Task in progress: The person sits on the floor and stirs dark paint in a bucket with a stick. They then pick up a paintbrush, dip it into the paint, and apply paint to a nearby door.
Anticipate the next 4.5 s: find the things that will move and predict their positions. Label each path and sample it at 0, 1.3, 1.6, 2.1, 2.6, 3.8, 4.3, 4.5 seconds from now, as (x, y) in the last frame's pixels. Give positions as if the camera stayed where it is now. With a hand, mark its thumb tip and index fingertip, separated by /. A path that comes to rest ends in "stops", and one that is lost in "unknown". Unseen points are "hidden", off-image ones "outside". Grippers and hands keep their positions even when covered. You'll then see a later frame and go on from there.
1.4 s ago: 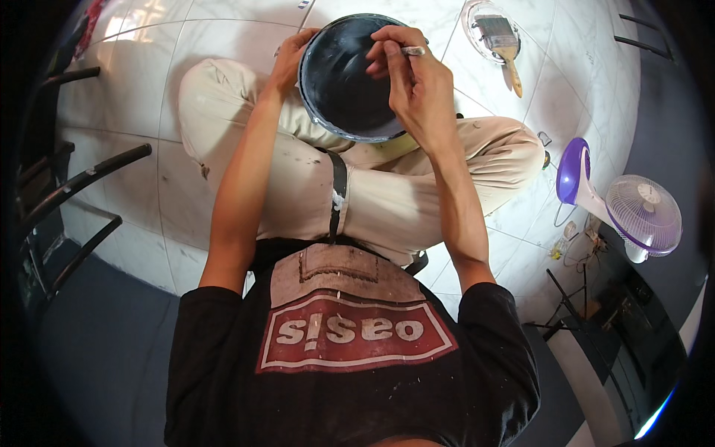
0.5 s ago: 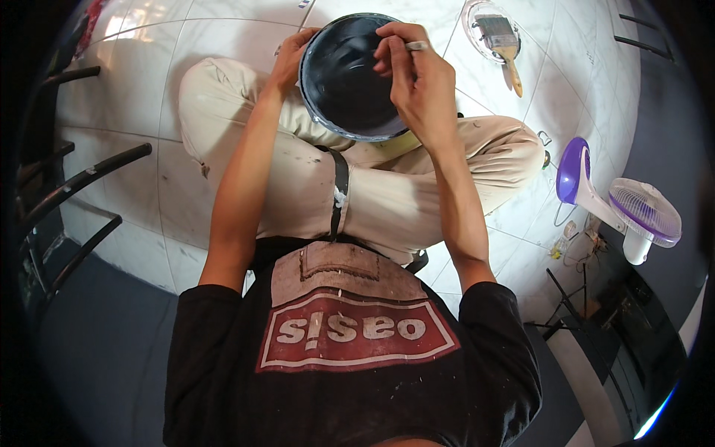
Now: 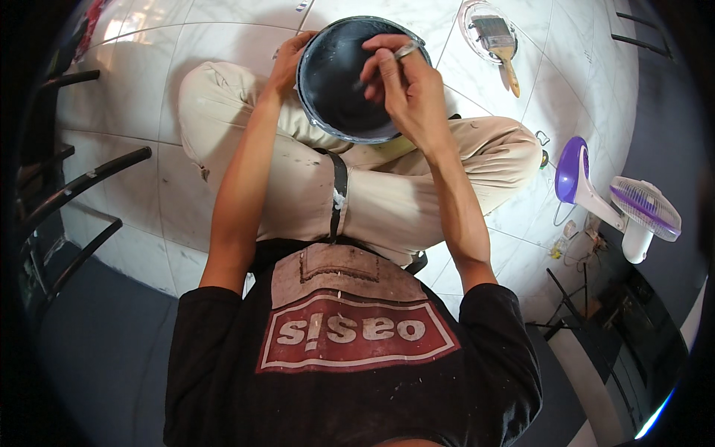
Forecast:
paint-coated stirring stick: (382, 68) (377, 50) (372, 53) (383, 57) (383, 67) (379, 49) (367, 69) (373, 55)
right hand: (373, 62)/(371, 51) (383, 50)/(381, 45) (374, 48)/(376, 43) (380, 45)/(370, 41) (380, 57)/(372, 51) (380, 40)/(375, 36) (362, 65)/(358, 60) (375, 55)/(371, 51)

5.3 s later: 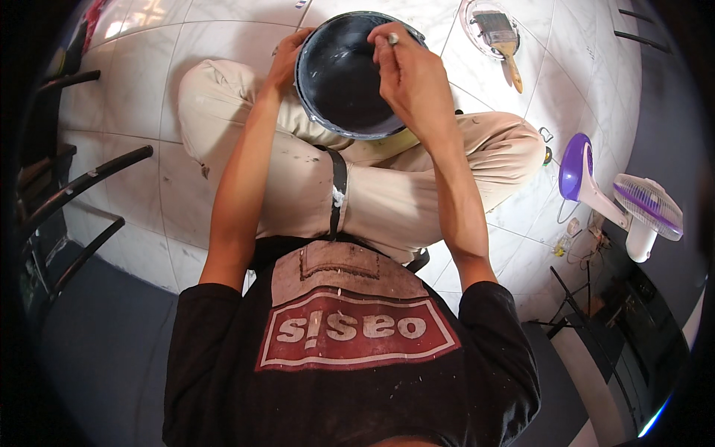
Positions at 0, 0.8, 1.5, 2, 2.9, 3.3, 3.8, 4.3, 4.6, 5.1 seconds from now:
paint-coated stirring stick: (377, 45) (382, 49) (375, 60) (375, 51) (377, 52) (390, 54) (385, 57) (375, 57) (374, 40) (368, 58)
left hand: (317, 41)/(327, 34) (318, 40)/(328, 35) (316, 40)/(326, 35) (317, 41)/(327, 35) (319, 43)/(326, 36) (317, 42)/(325, 36) (256, 14)/(264, 4) (379, 52)/(391, 42) (382, 31)/(400, 11) (370, 53)/(376, 44)
right hand: (378, 44)/(373, 40) (382, 40)/(375, 37) (370, 56)/(365, 56) (373, 47)/(369, 43) (379, 46)/(372, 45) (385, 45)/(376, 46) (380, 56)/(369, 47) (379, 56)/(375, 41) (378, 31)/(383, 26) (447, 25)/(435, 21)

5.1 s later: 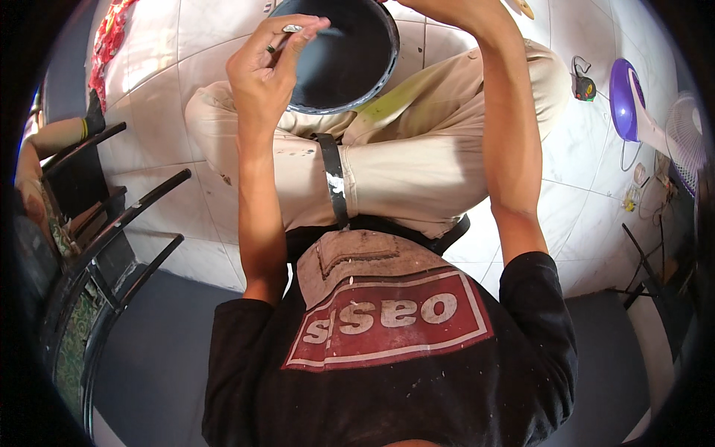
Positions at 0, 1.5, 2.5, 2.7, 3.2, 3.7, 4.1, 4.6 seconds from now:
paint-coated stirring stick: (309, 34) (323, 43) (328, 41) (330, 39) (330, 46) (320, 38) (311, 30) (305, 27)
left hand: (308, 28)/(310, 18) (328, 46)/(333, 38) (331, 43)/(335, 34) (335, 42)/(339, 33) (333, 44)/(338, 38) (320, 29)/(326, 22) (308, 25)/(313, 17) (298, 25)/(305, 13)

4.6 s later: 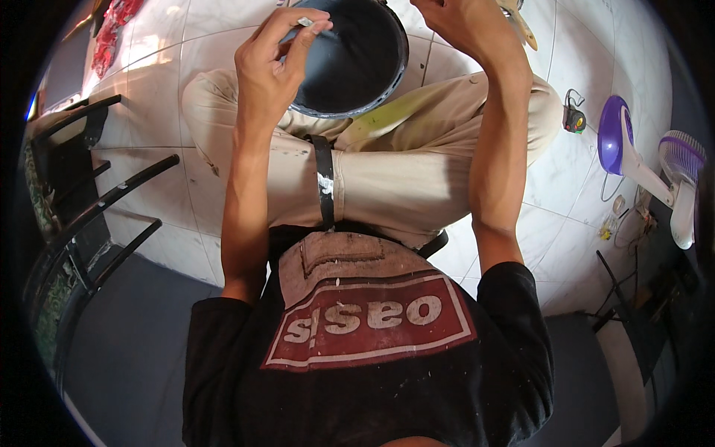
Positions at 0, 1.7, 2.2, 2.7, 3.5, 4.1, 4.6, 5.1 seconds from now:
paint-coated stirring stick: (321, 30) (304, 43) (300, 48) (307, 53) (309, 43) (310, 49) (290, 30) (310, 55)
left hand: (315, 28)/(323, 17) (292, 33)/(298, 23) (286, 34)/(293, 22) (289, 37)/(298, 27) (295, 36)/(301, 24) (299, 38)/(305, 28) (274, 27)/(281, 15) (299, 39)/(306, 28)

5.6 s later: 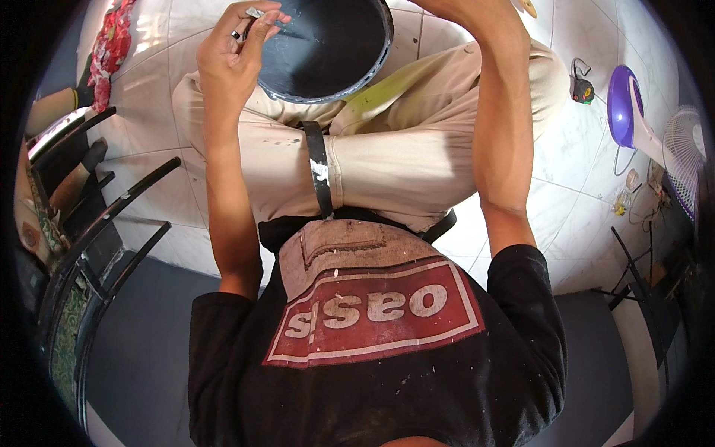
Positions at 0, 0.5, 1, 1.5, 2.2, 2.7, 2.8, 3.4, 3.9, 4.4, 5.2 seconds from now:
paint-coated stirring stick: (276, 25) (289, 34) (294, 34) (304, 20) (327, 5) outside (309, 5) (306, 27) (302, 21) (299, 29) (317, 26)
left hand: (272, 17)/(276, 7) (271, 7)/(278, 1) outside outside outside (203, 36)/(209, 24) (217, 40)/(224, 29) (251, 31)/(255, 28) (255, 29)/(260, 27) stops
right hand: outside outside (290, 17)/(300, 20) outside outside outside outside (302, 5)/(324, 11) (292, 17)/(315, 21) (294, 20)/(311, 24) outside/(335, 3)

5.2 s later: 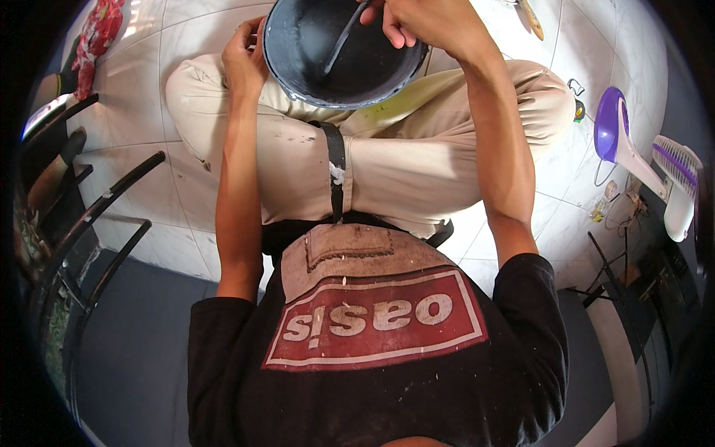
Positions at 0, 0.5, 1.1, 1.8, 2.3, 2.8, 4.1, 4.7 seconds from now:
right hand: outside/(371, 5) outside outside outside outside/(357, 8) outside/(352, 6) outside outside/(359, 6)

